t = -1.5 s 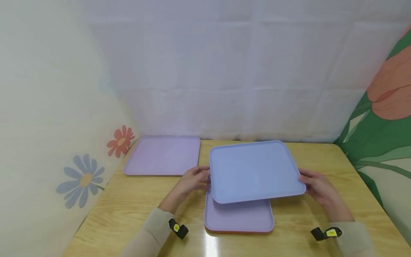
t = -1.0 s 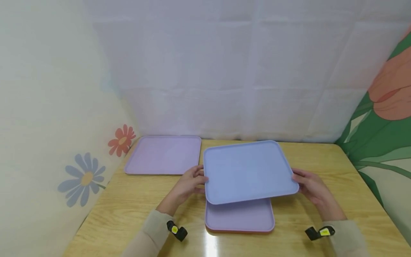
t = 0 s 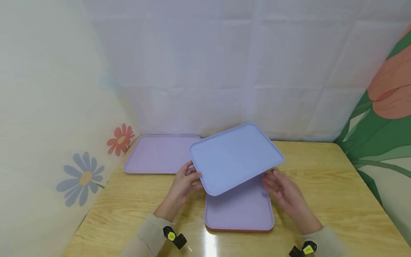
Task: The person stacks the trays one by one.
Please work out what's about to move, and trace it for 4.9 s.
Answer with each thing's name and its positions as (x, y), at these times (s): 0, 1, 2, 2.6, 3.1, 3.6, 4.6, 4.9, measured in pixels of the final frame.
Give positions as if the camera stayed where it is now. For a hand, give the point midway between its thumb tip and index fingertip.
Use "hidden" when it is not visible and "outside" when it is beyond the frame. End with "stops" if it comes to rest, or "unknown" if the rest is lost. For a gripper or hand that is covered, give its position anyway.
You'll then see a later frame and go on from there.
blue plastic tray: (235, 158) (237, 157) (240, 169) (239, 183) stops
left hand: (186, 166) (192, 170) (189, 173) (193, 170) (195, 173) stops
right hand: (257, 170) (246, 169) (257, 172) (255, 172) stops

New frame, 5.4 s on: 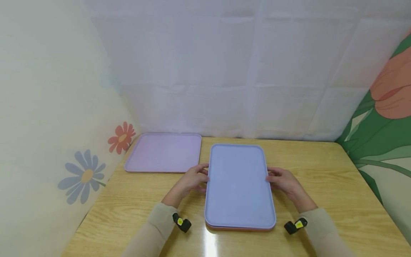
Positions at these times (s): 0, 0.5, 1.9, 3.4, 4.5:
left hand: (197, 171) (197, 174) (153, 154) (124, 153) unknown

